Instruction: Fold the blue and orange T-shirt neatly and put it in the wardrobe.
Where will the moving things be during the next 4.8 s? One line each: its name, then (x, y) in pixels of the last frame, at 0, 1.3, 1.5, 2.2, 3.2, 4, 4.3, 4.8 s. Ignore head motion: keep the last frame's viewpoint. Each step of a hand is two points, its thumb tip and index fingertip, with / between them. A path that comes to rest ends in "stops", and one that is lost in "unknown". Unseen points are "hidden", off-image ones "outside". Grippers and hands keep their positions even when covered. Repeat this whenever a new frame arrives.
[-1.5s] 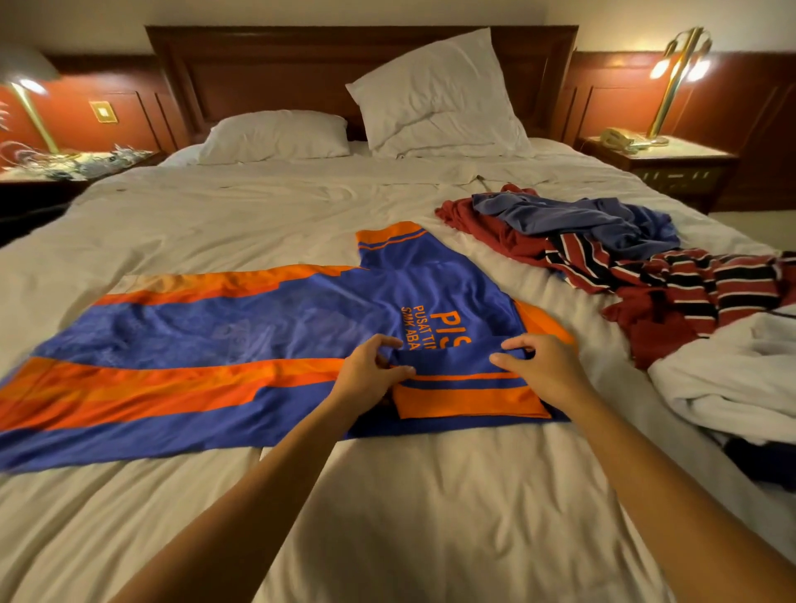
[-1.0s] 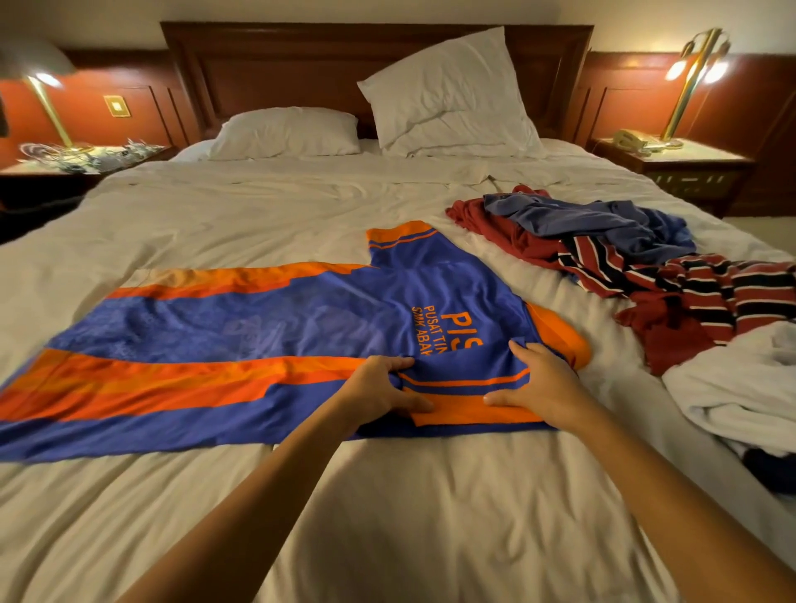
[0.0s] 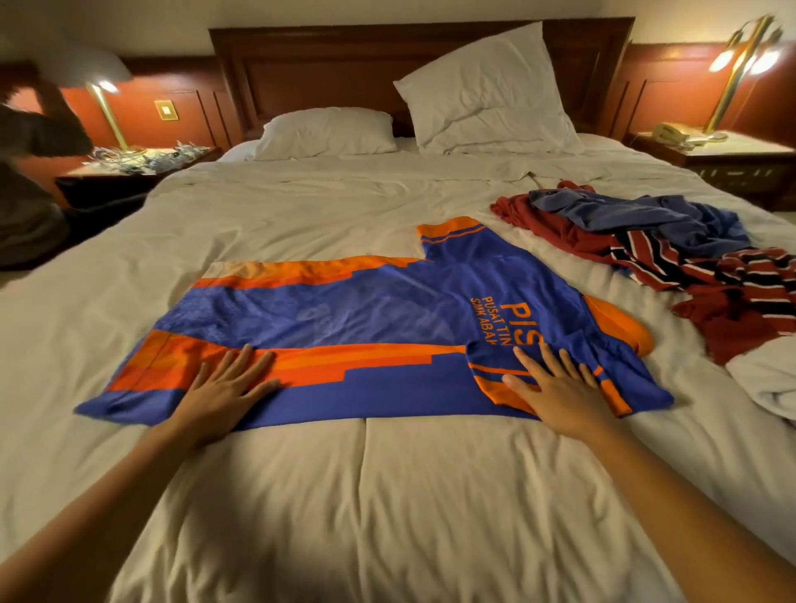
blue and orange polo T-shirt: (379, 336) (381, 353) (380, 355) (370, 364) (370, 358) (369, 357) (367, 349) (372, 348)
left hand: (269, 395)/(273, 360) (224, 391)/(228, 362) (287, 415)/(286, 383) (200, 371)/(188, 378) (134, 366)/(127, 352) (316, 306)/(300, 279) (321, 284)/(314, 267) (282, 269)/(271, 275)
right hand: (505, 377)/(521, 347) (547, 376)/(561, 352) (479, 405)/(491, 373) (483, 366)/(502, 381) (488, 357)/(513, 373) (413, 294)/(430, 267) (398, 279)/(392, 261) (451, 263)/(478, 265)

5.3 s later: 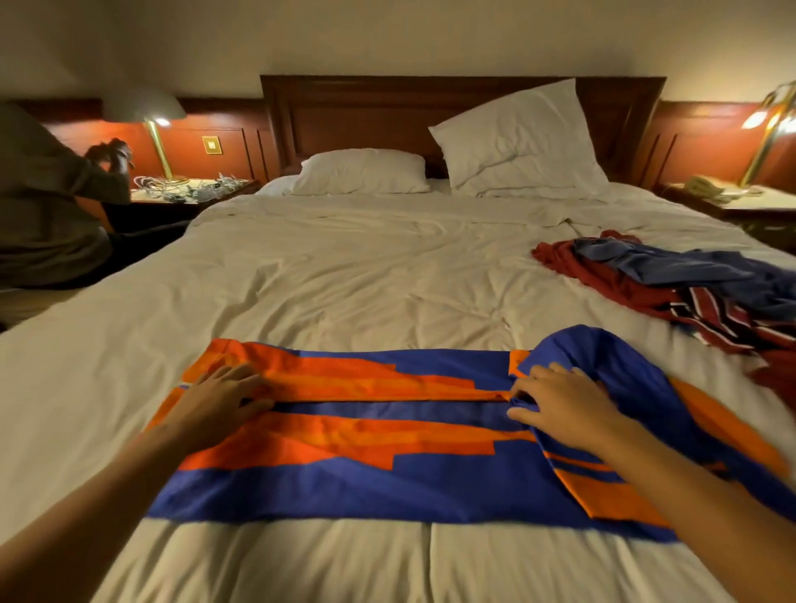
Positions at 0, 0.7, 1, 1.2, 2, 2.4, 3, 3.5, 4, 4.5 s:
blue and orange polo T-shirt: (429, 429) (427, 432) (428, 432) (426, 431) (460, 447) (477, 442) (483, 432) (485, 431) (487, 431) (482, 434)
left hand: (272, 401)/(271, 385) (244, 400)/(238, 401) (305, 406)/(304, 393) (371, 402)/(364, 376) (490, 382)/(482, 355) (513, 375)/(496, 361) (630, 422)/(608, 383) (606, 375)/(598, 381) (553, 351)/(550, 366) (560, 400)/(563, 357)
right hand: (508, 406)/(515, 397) (504, 415)/(525, 423) (481, 406)/(483, 414) (535, 369)/(532, 359) (547, 361)/(549, 362) (653, 320)/(644, 331) (676, 345)/(660, 359) (662, 366)/(670, 356) (642, 363)/(638, 342) (616, 382)/(606, 352)

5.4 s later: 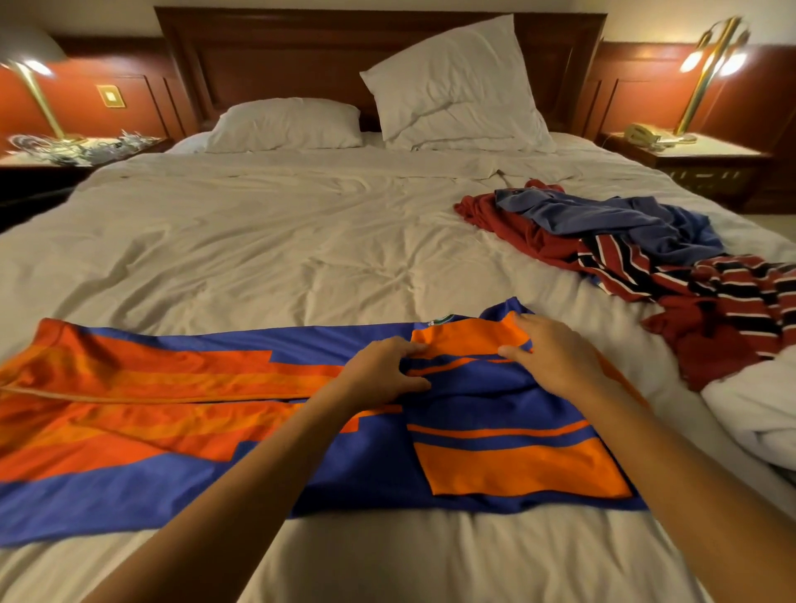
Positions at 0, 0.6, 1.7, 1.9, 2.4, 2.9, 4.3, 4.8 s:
blue and orange polo T-shirt: (354, 413) (356, 416) (350, 414) (354, 413) (335, 415) (323, 415) (257, 423) (338, 428)
left hand: (427, 382)/(426, 343) (409, 340)/(401, 332) (394, 329)/(384, 327) (425, 358)/(415, 331) (423, 380)/(417, 355) (355, 416)/(355, 365) (9, 386)/(21, 362) (181, 337)/(199, 298)
right hand: (501, 348)/(515, 326) (502, 307)/(517, 308) (498, 341)/(512, 314) (508, 348)/(526, 333) (452, 381)/(460, 349) (470, 431)/(467, 377) (247, 429)/(307, 381) (354, 347)/(342, 347)

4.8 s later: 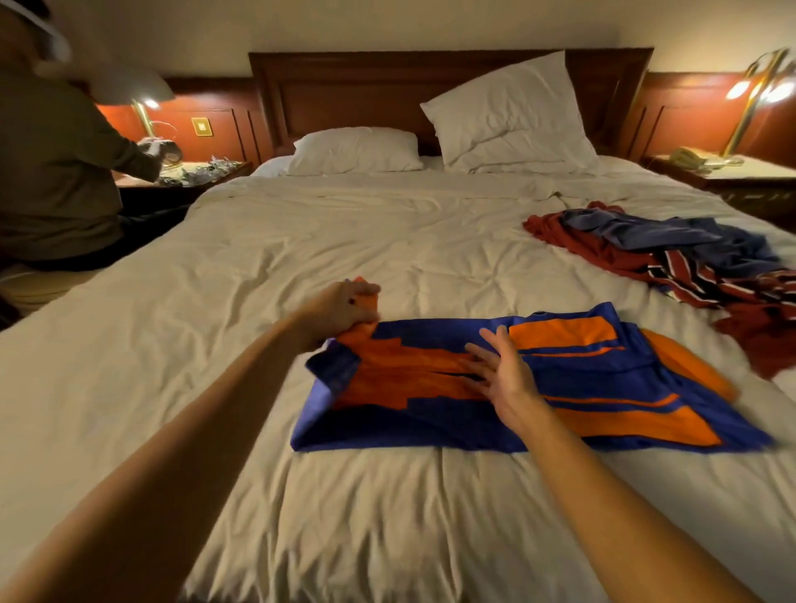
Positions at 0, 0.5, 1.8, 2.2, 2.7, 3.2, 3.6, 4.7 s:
blue and orange polo T-shirt: (491, 385) (526, 382) (522, 391) (520, 390) (538, 384) (535, 382) (527, 382) (527, 375)
left hand: (378, 316)/(381, 289) (412, 385)/(404, 358) (383, 326)/(379, 322) (382, 319)/(378, 306) (417, 381)/(406, 353) (414, 379)/(405, 354) (413, 379)/(404, 355) (403, 360)/(402, 354)
right hand: (495, 329)/(475, 331) (463, 390)/(483, 355) (465, 320)/(477, 321) (475, 311)/(477, 303) (493, 420)/(485, 396) (648, 342)/(672, 331) (613, 358)/(664, 352) (617, 295)/(618, 276)

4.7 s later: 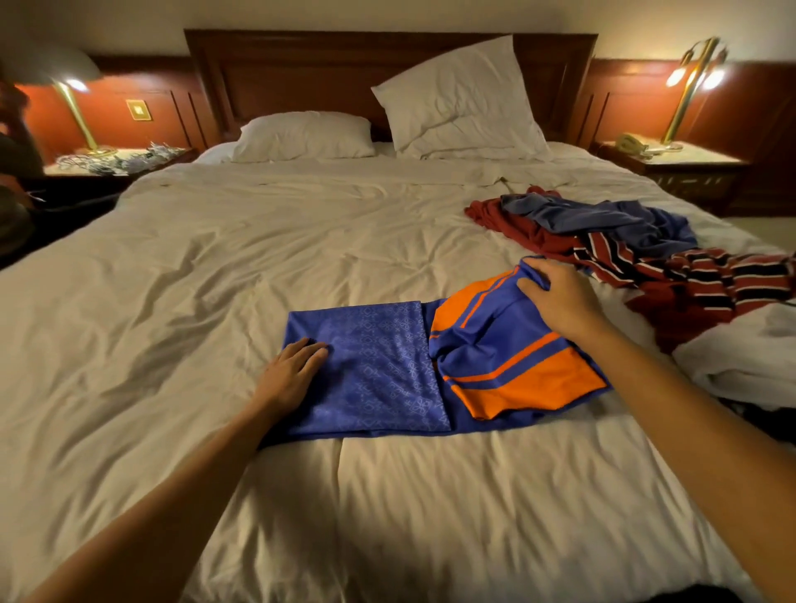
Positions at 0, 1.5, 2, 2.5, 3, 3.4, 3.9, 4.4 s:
blue and orange polo T-shirt: (442, 361) (352, 373) (361, 347) (367, 381) (360, 388) (366, 391) stops
left hand: (320, 351)/(324, 345) (292, 370)/(315, 322) (303, 261)/(313, 225) (280, 401)/(265, 389) (257, 422)/(253, 420) (286, 362)/(280, 356) (290, 333)/(285, 335) (277, 333)/(276, 322)
right hand: (523, 279)/(526, 260) (370, 319)/(399, 303) (440, 332)/(445, 330) (460, 398)/(469, 390) (469, 418)/(483, 412) (443, 358)/(451, 340) (442, 326)/(453, 336) (449, 324)/(458, 314)

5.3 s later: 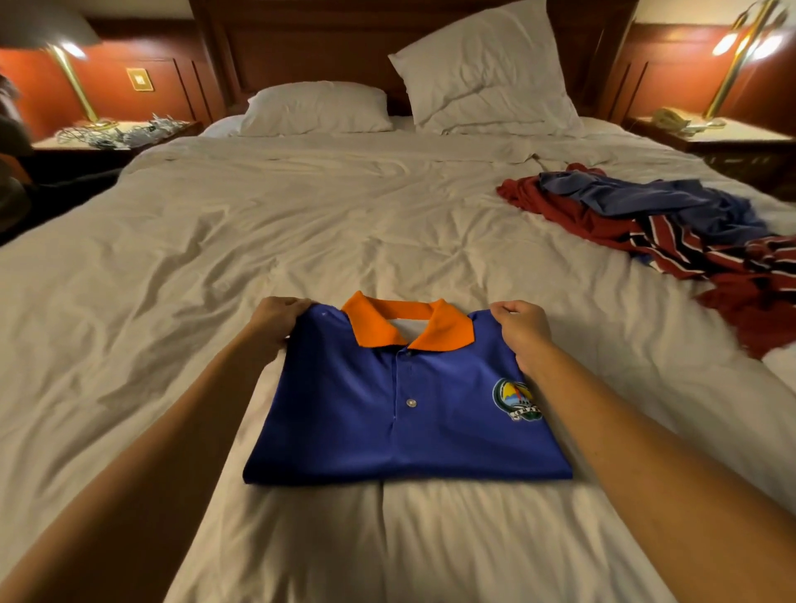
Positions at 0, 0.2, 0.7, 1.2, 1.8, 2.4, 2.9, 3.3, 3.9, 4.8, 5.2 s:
left hand: (309, 302)/(315, 307) (310, 307)/(298, 308) (324, 343)/(313, 315) (364, 384)/(348, 350) (357, 302)/(354, 283) (344, 309)/(354, 312) (337, 308)/(342, 297) (351, 313)/(344, 310) (344, 297)/(342, 308) (344, 375)/(329, 343) (351, 323)/(336, 322)
right hand: (495, 307)/(493, 307) (495, 315)/(502, 310) (501, 358)/(509, 330) (445, 412)/(442, 378) (451, 299)/(458, 290) (424, 315)/(426, 297) (362, 341)/(380, 336) (436, 305)/(450, 315) (453, 300)/(459, 315) (449, 382)/(470, 351) (442, 322)/(471, 312)

